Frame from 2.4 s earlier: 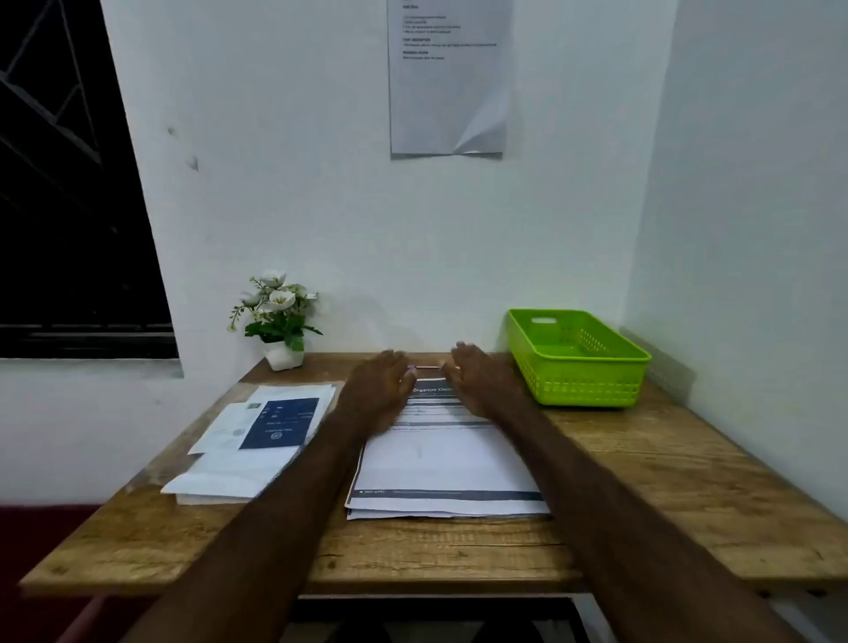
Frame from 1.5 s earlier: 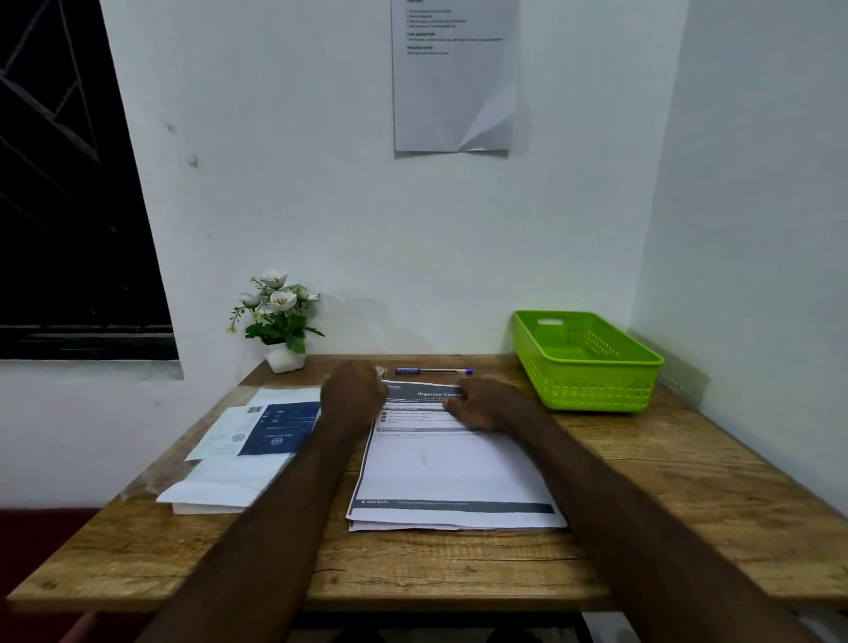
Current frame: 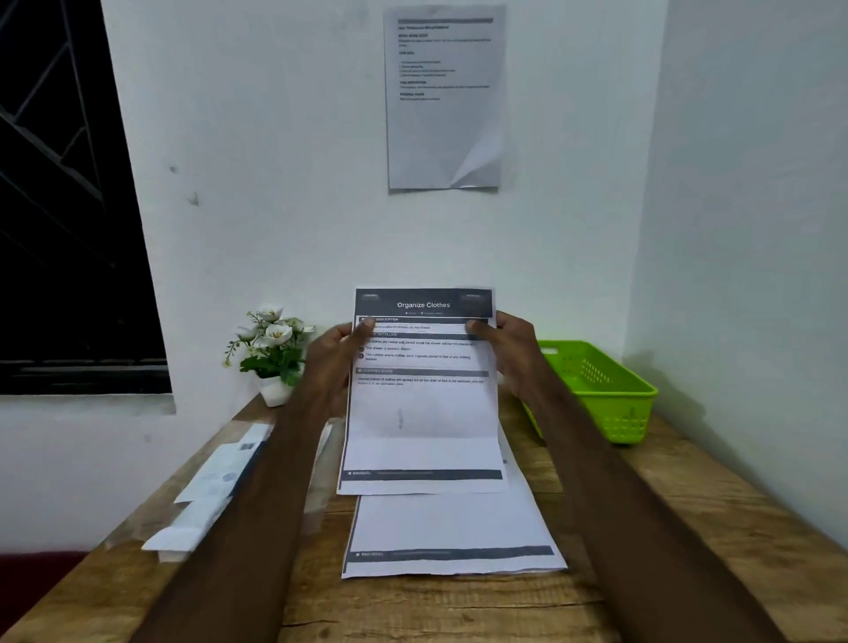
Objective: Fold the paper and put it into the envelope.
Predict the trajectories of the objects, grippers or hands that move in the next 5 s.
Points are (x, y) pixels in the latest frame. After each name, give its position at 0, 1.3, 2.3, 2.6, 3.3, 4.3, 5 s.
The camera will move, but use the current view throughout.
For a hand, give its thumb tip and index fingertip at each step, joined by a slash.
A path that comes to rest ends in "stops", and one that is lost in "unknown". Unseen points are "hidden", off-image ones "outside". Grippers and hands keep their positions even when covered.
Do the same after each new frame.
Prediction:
printed white paper sheet: (423, 391) (430, 415) (424, 427) (418, 419) (423, 392) (411, 382) (407, 384)
left hand: (375, 325)/(376, 330) (377, 348)/(386, 348) (382, 335)/(401, 354) (365, 329)/(377, 350) (383, 361)/(387, 364) (327, 337)/(363, 350) (356, 345)/(364, 350)
right hand: (469, 329)/(466, 320) (486, 354)/(470, 341) (400, 336)/(396, 349) (437, 344)/(437, 349) (474, 338)/(470, 334) (498, 374)/(457, 344) (415, 326)/(411, 321)

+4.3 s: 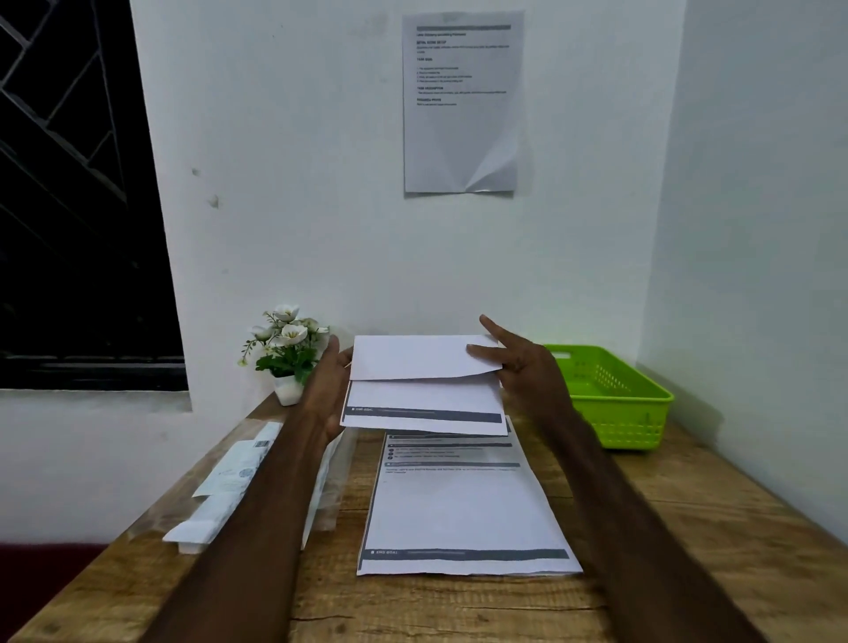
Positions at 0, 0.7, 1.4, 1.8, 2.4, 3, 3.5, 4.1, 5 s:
printed white paper sheet: (425, 383) (421, 385) (411, 387) (417, 378) (430, 360) (415, 365) (415, 371) (406, 365) (419, 375)
left hand: (342, 338)/(378, 351) (371, 345)/(378, 351) (355, 341)/(363, 347) (356, 339)/(364, 341) (380, 376)/(389, 376) (358, 364)/(382, 362) (361, 354)/(373, 364) (370, 347)/(376, 353) (360, 347)/(369, 356)
right hand: (512, 377)/(471, 347) (430, 328)/(426, 323) (464, 347)/(470, 354) (475, 345)/(473, 350) (484, 343)/(477, 335) (495, 371)/(459, 356) (493, 382)/(459, 370) (426, 332)/(421, 327) (466, 356)/(473, 366)

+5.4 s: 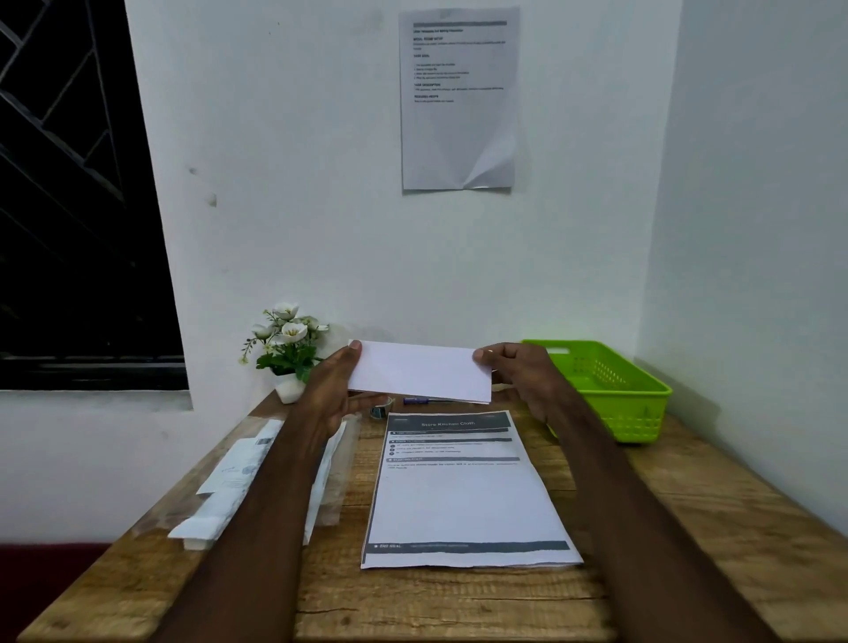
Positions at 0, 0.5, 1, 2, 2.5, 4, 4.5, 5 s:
printed white paper sheet: (421, 371) (434, 435) (433, 452) stops
white envelope: (215, 514) (215, 514) (215, 514) (215, 514) (241, 513) (273, 389) (340, 332) (363, 339)
left hand: (363, 345)/(372, 354) (384, 420)/(365, 424) (382, 436)/(369, 423) (287, 394)/(275, 408) (271, 393)/(262, 411) unknown
right hand: (475, 357)/(475, 365) (493, 415)/(500, 421) (496, 445)/(507, 430) (291, 484)/(304, 480) (265, 529)/(277, 515) (360, 269)/(357, 271) (428, 237)/(426, 243) (437, 339)/(437, 340)

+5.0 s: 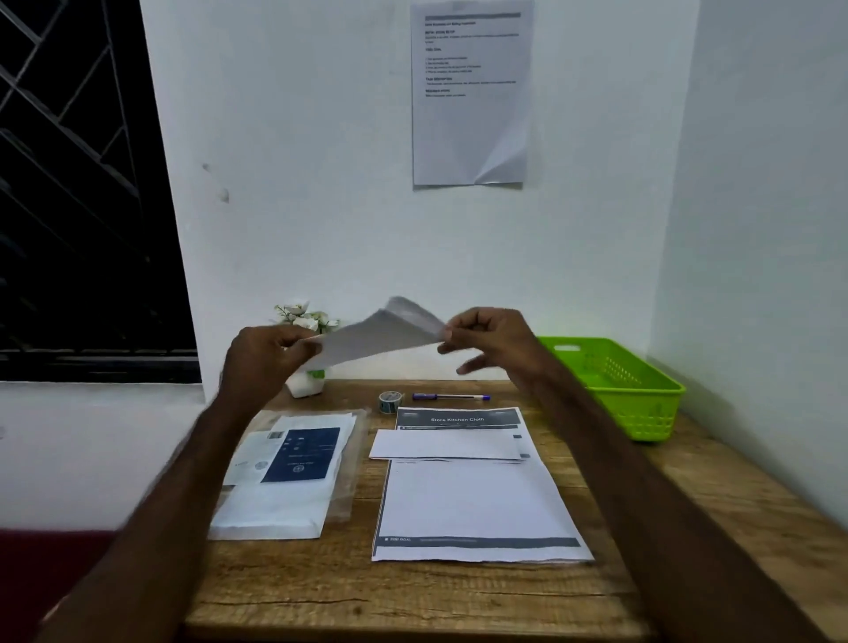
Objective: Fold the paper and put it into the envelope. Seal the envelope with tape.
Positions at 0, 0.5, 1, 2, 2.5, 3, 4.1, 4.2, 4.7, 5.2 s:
printed white paper sheet: (445, 444) (445, 444) (445, 444) (445, 444) (473, 436) (462, 427) (486, 423) (486, 422) (470, 411) (455, 413)
white envelope: (375, 334) (368, 432) (366, 447) (336, 425) (333, 425) (328, 425) (314, 428) (314, 429) (309, 434) (310, 435)
left hand: (314, 346)/(317, 337) (289, 422)/(321, 420) (368, 412)/(352, 421) (427, 465)/(409, 442) (429, 463)/(408, 440) (427, 457)/(402, 448) (403, 438)/(398, 446) (404, 439)/(399, 445) (393, 418)/(403, 403) (398, 405)/(415, 376)
right hand: (447, 335)/(447, 336) (447, 444)/(445, 437) (449, 446)/(437, 446) (527, 404)/(536, 438) (495, 396)/(518, 411) (478, 404)/(481, 408) (522, 380)/(516, 388) (523, 380)/(519, 389) (511, 379)/(505, 386) (479, 389)/(478, 399)

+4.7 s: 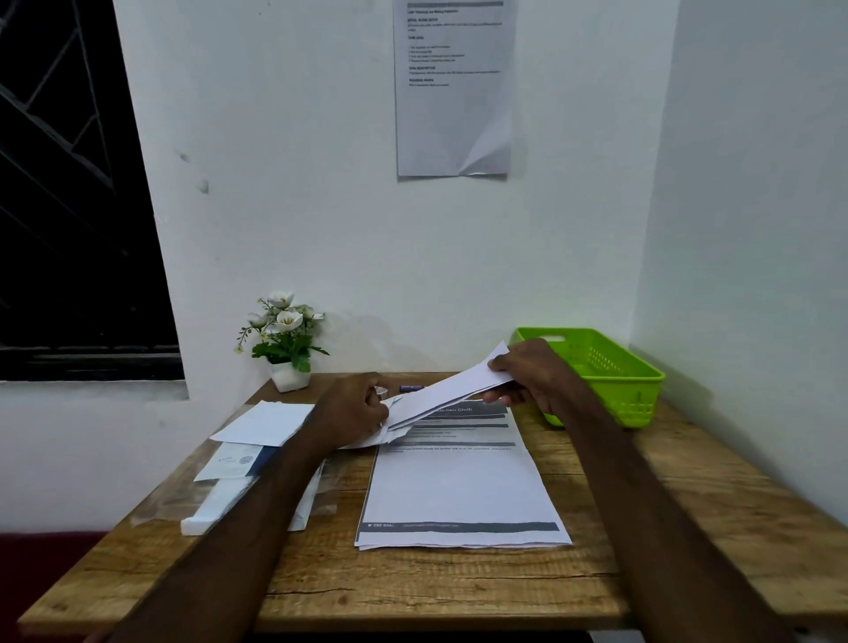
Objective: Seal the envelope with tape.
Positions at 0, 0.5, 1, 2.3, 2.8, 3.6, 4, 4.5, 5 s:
printed white paper sheet: (448, 392) (434, 397) (425, 404) hidden hidden hidden hidden hidden hidden
white envelope: (294, 426) (295, 427) (299, 425) (317, 431) (314, 433) (308, 433) (310, 434) (297, 431) (297, 433)
left hand: (379, 409)/(389, 394) (384, 396)/(401, 367) (388, 401)/(406, 370) (420, 404)/(429, 373) (409, 423)/(417, 430) (409, 430)/(408, 430) (415, 442)/(416, 435) (425, 454)/(416, 429) (418, 442)/(427, 423)
right hand: (496, 368)/(490, 375) (464, 378)/(463, 389) (463, 391)/(459, 400) (426, 415)/(431, 420) (454, 438)/(454, 437) (424, 434)/(420, 427) (424, 433)/(418, 427) (424, 434)/(429, 427) (429, 445)/(424, 439)

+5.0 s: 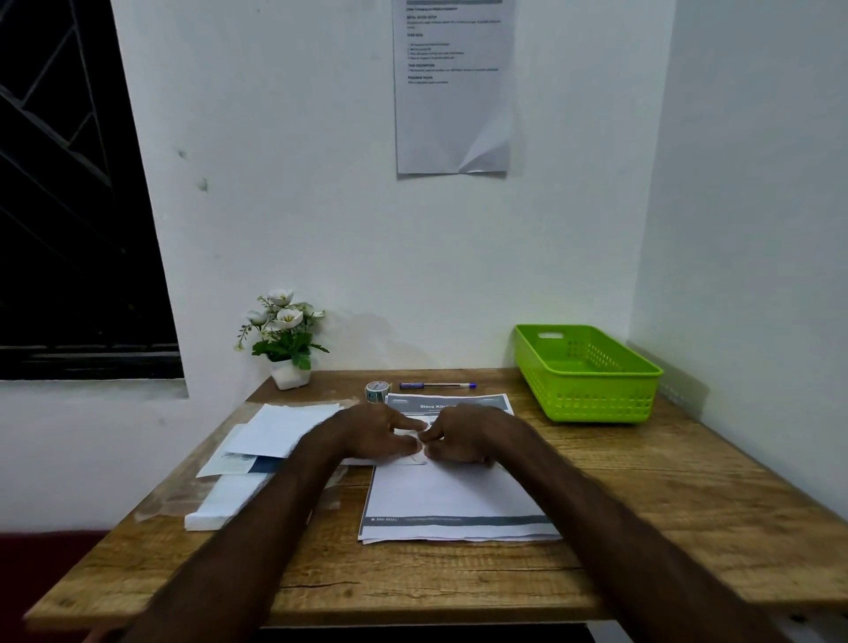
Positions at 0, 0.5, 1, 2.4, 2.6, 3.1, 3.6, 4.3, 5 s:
white envelope: (298, 431) (305, 432) (311, 432) (323, 415) (325, 411) (324, 407) (362, 386) (421, 479) (421, 481)
left hand: (419, 440)/(427, 421) (414, 427)/(422, 419) (422, 426)/(420, 417) (425, 365)/(427, 377) (422, 359)/(423, 372) (414, 344)/(417, 355) (401, 299)/(394, 315) (380, 408)/(368, 401) (378, 392)/(382, 381)
right hand: (430, 443)/(425, 436) (430, 462)/(418, 448) (427, 467)/(422, 452) (424, 379)/(418, 401) (418, 384)/(416, 401) (415, 409)/(405, 406) (450, 345)/(448, 345) (449, 404)/(442, 409) (429, 412)/(418, 412)

